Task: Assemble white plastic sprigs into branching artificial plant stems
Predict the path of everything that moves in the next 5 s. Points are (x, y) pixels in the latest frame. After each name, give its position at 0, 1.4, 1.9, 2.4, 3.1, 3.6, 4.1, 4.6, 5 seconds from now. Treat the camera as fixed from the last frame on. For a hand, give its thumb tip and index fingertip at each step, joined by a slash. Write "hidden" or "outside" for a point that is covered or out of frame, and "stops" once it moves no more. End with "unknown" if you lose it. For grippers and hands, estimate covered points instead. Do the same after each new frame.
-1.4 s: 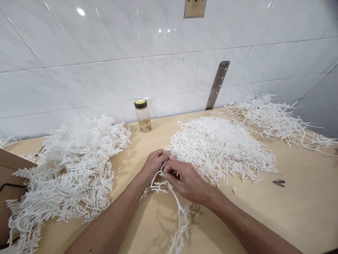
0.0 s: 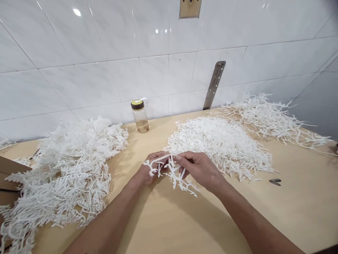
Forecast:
bare white plastic branching stem: (169, 168) (168, 153) (170, 157) (162, 154) (163, 158) (159, 176) hidden hidden hidden
tiny white plastic piece: hidden hidden hidden hidden hidden hidden (164, 147) (166, 148) (148, 161)
left hand: (171, 155)/(171, 160) (164, 151)/(161, 155) (169, 156)/(169, 158) unknown
right hand: (175, 158)/(174, 166) (177, 149)/(174, 153) (177, 146)/(175, 147) (174, 151)/(174, 154) (171, 157)/(172, 156) (167, 170)/(174, 177) (227, 120)/(220, 118) (173, 154)/(172, 152) (151, 169)/(151, 168)

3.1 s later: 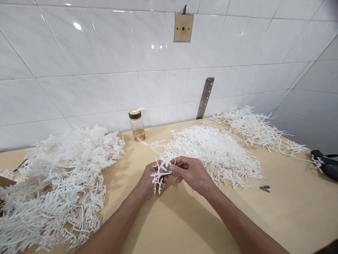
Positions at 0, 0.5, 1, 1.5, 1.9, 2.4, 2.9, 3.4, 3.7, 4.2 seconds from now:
bare white plastic branching stem: (161, 168) (158, 186) hidden hidden hidden hidden hidden hidden hidden hidden
white plastic branch with feathery sprig clusters: hidden hidden hidden hidden hidden hidden (90, 145) (113, 140) (143, 175) (149, 176)
tiny white plastic piece: hidden hidden (161, 156) (164, 158) (146, 171) (147, 172) (148, 173) hidden hidden hidden
left hand: (173, 168)/(170, 171) (157, 156)/(157, 156) (158, 156)/(158, 157) (160, 154)/(159, 155) (131, 163)/(135, 160) (107, 152)/(109, 143) (98, 147)/(102, 145) (117, 151)/(121, 146) (157, 191)/(168, 186) (151, 197)/(162, 193)
right hand: (169, 167)/(169, 166) (166, 180)/(173, 187) (219, 132)/(213, 129) (171, 163)/(170, 161) (148, 179)/(149, 178) (147, 183)/(146, 184) (148, 184)/(147, 184) (147, 181)/(147, 183) (156, 170)/(152, 179) (156, 179)/(156, 179)

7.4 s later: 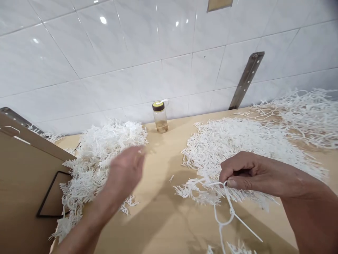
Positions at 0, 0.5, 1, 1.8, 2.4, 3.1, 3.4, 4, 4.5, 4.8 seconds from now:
white plastic branch with feathery sprig clusters: (218, 205) (231, 205) (214, 165) (171, 174) (173, 174) (176, 175) (176, 175) (177, 181) (177, 178) (177, 178)
left hand: (144, 157)/(142, 148) (199, 166)/(188, 146) (201, 151)/(201, 148) (177, 163)/(175, 160) (179, 154)/(175, 152) (182, 151)/(179, 156) (181, 151)/(176, 154) (187, 160)/(183, 160) (181, 153)/(179, 157) (183, 155)/(180, 158)
right hand: (230, 184)/(226, 189) (241, 185)/(235, 190) (224, 143)/(220, 150) (184, 169)/(175, 163) (183, 161)/(183, 163) (179, 160)/(182, 163) (183, 160)/(183, 160) (185, 155)/(185, 159) (184, 160)/(186, 165) (187, 158)/(186, 155)

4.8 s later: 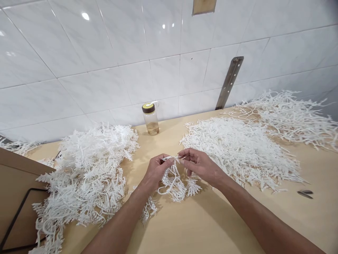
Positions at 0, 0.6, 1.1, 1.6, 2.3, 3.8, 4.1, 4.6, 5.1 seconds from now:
white plastic branch with feathery sprig clusters: (171, 183) (172, 187) (171, 184) (174, 187) (173, 186) (171, 194) (170, 190) (172, 190) (173, 191)
left hand: (176, 159)/(174, 162) (179, 162)/(175, 164) (174, 158)/(173, 160) (179, 161)/(178, 165) (177, 160)/(174, 165) (179, 165)/(171, 172) (178, 164)/(173, 169) (179, 163)/(175, 170) (181, 164)/(175, 171)
right hand: (180, 161)/(179, 158) (179, 161)/(179, 164) (179, 161)/(179, 164) (182, 158)/(183, 160) (184, 157)/(185, 162) (193, 151)/(191, 155) (195, 150)/(192, 151) (182, 161)/(180, 164) (181, 163)/(181, 168)

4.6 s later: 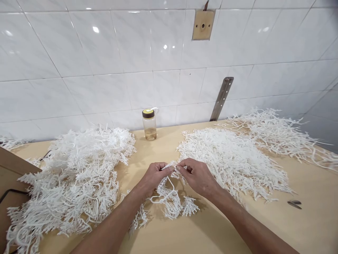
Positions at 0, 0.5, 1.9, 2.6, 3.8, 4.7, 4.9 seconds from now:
right hand: (179, 166)/(177, 170) (178, 167)/(178, 173) (203, 152)/(200, 151) (178, 168)/(175, 170) (199, 152)/(200, 156) (175, 172)/(177, 176) (177, 173)/(177, 178)

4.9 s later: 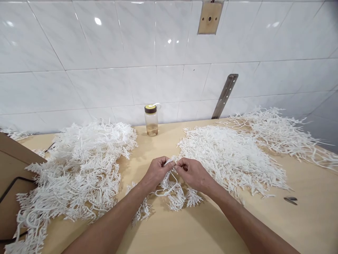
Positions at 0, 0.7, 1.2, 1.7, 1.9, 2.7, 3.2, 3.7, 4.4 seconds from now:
right hand: (177, 167)/(178, 172) (176, 166)/(178, 172) (175, 166)/(176, 172) (177, 168)/(178, 173) (177, 168)/(178, 173) (190, 155)/(191, 160) (181, 162)/(179, 165) (176, 167)/(176, 171) (181, 161)/(181, 166)

